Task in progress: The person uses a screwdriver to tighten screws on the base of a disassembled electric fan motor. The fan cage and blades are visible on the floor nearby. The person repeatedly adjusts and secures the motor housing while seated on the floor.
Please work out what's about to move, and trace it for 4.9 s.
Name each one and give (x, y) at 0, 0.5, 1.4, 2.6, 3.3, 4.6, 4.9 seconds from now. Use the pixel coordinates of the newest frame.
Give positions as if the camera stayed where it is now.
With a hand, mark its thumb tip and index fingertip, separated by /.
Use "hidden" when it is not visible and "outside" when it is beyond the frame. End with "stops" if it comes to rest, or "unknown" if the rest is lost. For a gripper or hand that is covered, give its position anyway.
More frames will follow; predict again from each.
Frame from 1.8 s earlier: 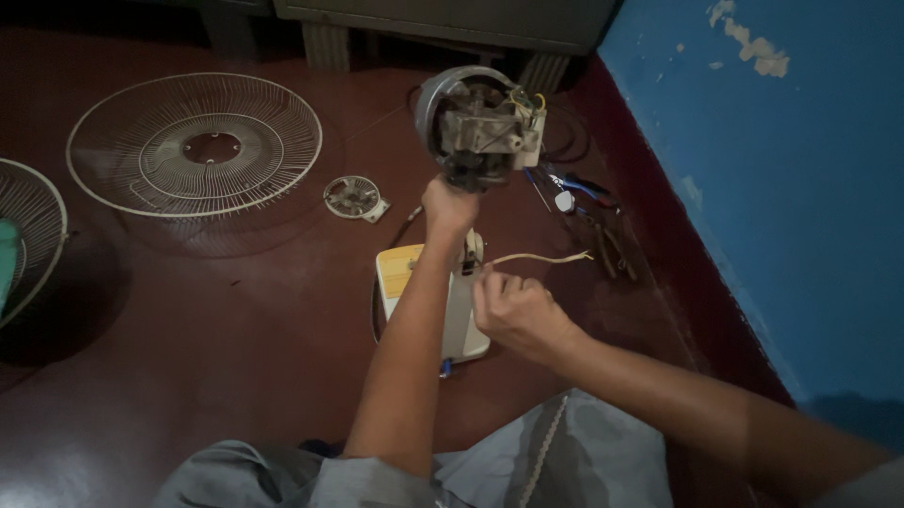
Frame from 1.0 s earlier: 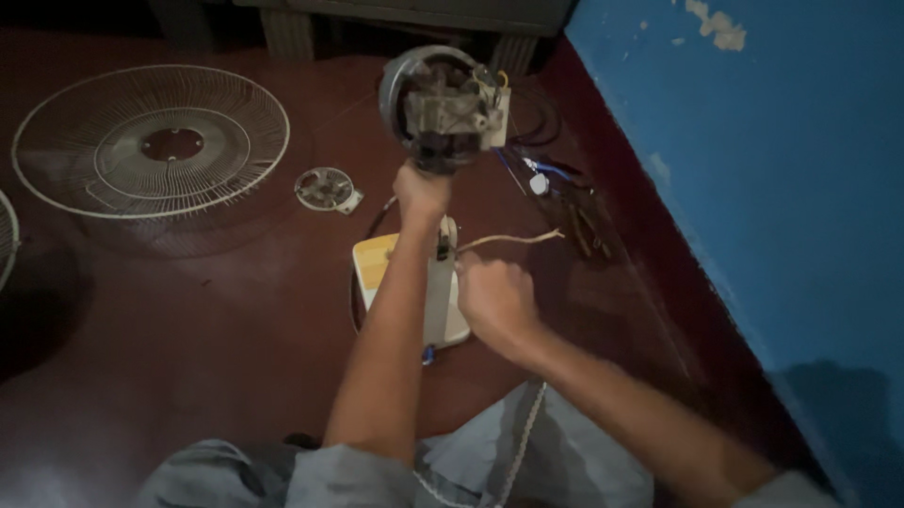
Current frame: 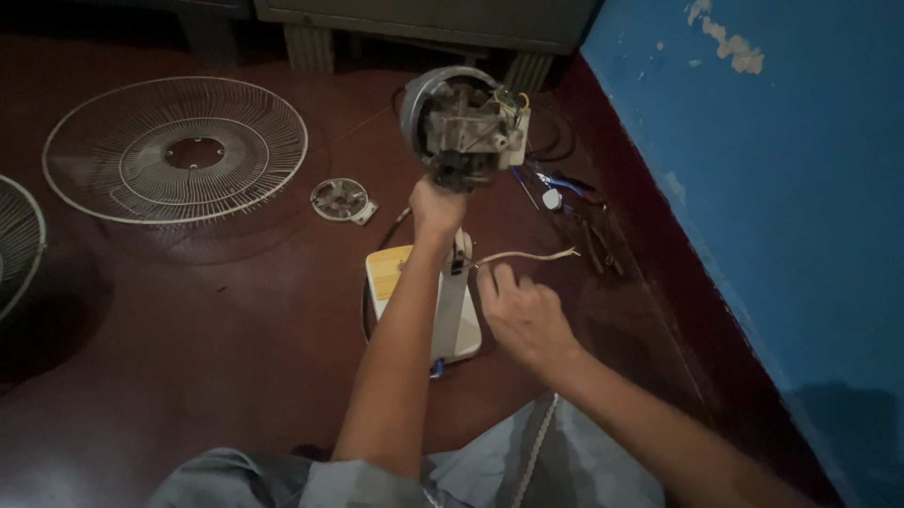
green-handled screwdriver: (480, 274) (483, 281) (487, 292) hidden hidden (495, 292) (480, 272)
right hand: (498, 293)/(488, 266) (487, 275)/(495, 264) (486, 275)/(477, 289) (477, 278)/(482, 259) (485, 277)/(491, 264) (494, 271)/(483, 282) (475, 275)/(486, 274)

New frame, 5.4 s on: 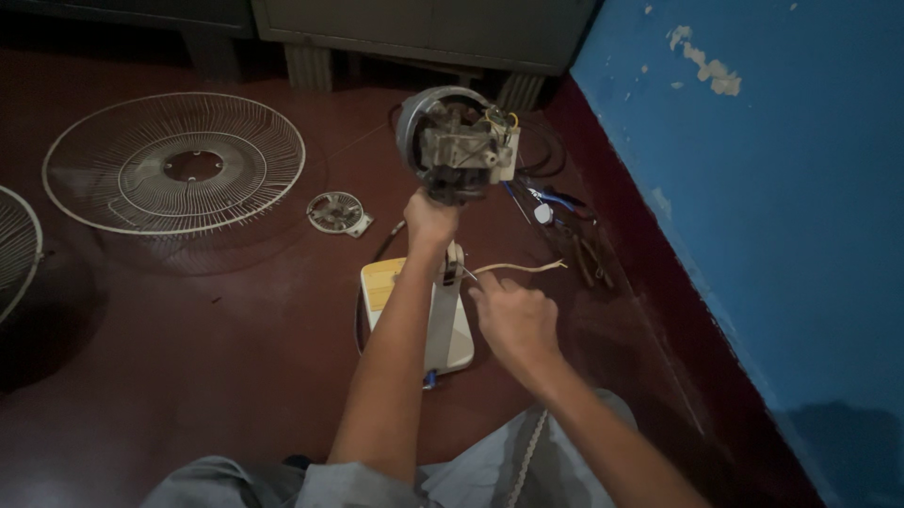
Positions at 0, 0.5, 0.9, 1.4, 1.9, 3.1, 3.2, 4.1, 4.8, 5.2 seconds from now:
table fan body with exposed motor: (455, 174) (457, 174) (456, 172) (456, 168) (454, 175) (449, 172) (448, 171) (438, 173) (432, 176) (429, 177)
green-handled screwdriver: (476, 281) (475, 286) (474, 286) (472, 285) (471, 285) (465, 278) (466, 279) (487, 231) (461, 227) (455, 229)
left hand: (464, 198)/(443, 195) (467, 200)/(445, 192) (466, 195)/(444, 187) (462, 192)/(442, 186) (457, 190)/(440, 186) (451, 191)/(435, 183) (448, 192)/(432, 183) (438, 191)/(428, 180) (450, 190)/(422, 190) (463, 187)/(436, 193)
right hand: (472, 292)/(483, 281) (466, 294)/(485, 292) (478, 297)/(483, 284) (469, 282)/(470, 290) (472, 296)/(478, 284) (476, 296)/(480, 286) (470, 287)/(477, 285) (486, 228)/(468, 237) (459, 227)/(448, 236) (452, 227)/(444, 234)

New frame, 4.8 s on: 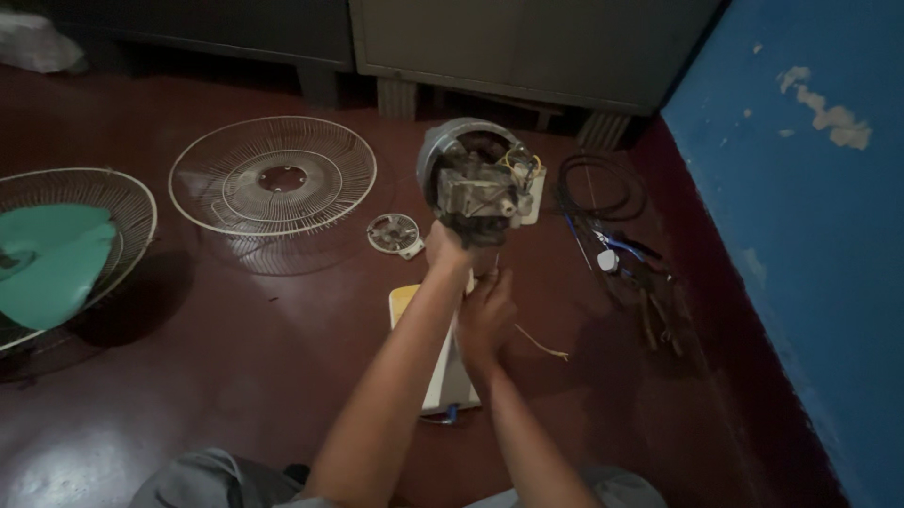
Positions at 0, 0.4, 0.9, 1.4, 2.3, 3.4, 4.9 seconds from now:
green-handled screwdriver: (496, 268) (491, 270) hidden hidden (466, 99) (455, 104) (530, 334)
left hand: (493, 230)/(468, 227) (502, 229)/(477, 232) (493, 226)/(483, 233) (498, 237)/(484, 227) (489, 275)/(439, 239) (488, 282)/(456, 262) (441, 289)/(443, 281)
right hand: (492, 269)/(483, 276) (486, 268)/(481, 274) (486, 267)/(479, 274) (488, 271)/(474, 275) (468, 105)/(472, 112) (457, 110)/(464, 111) (525, 342)/(524, 315)

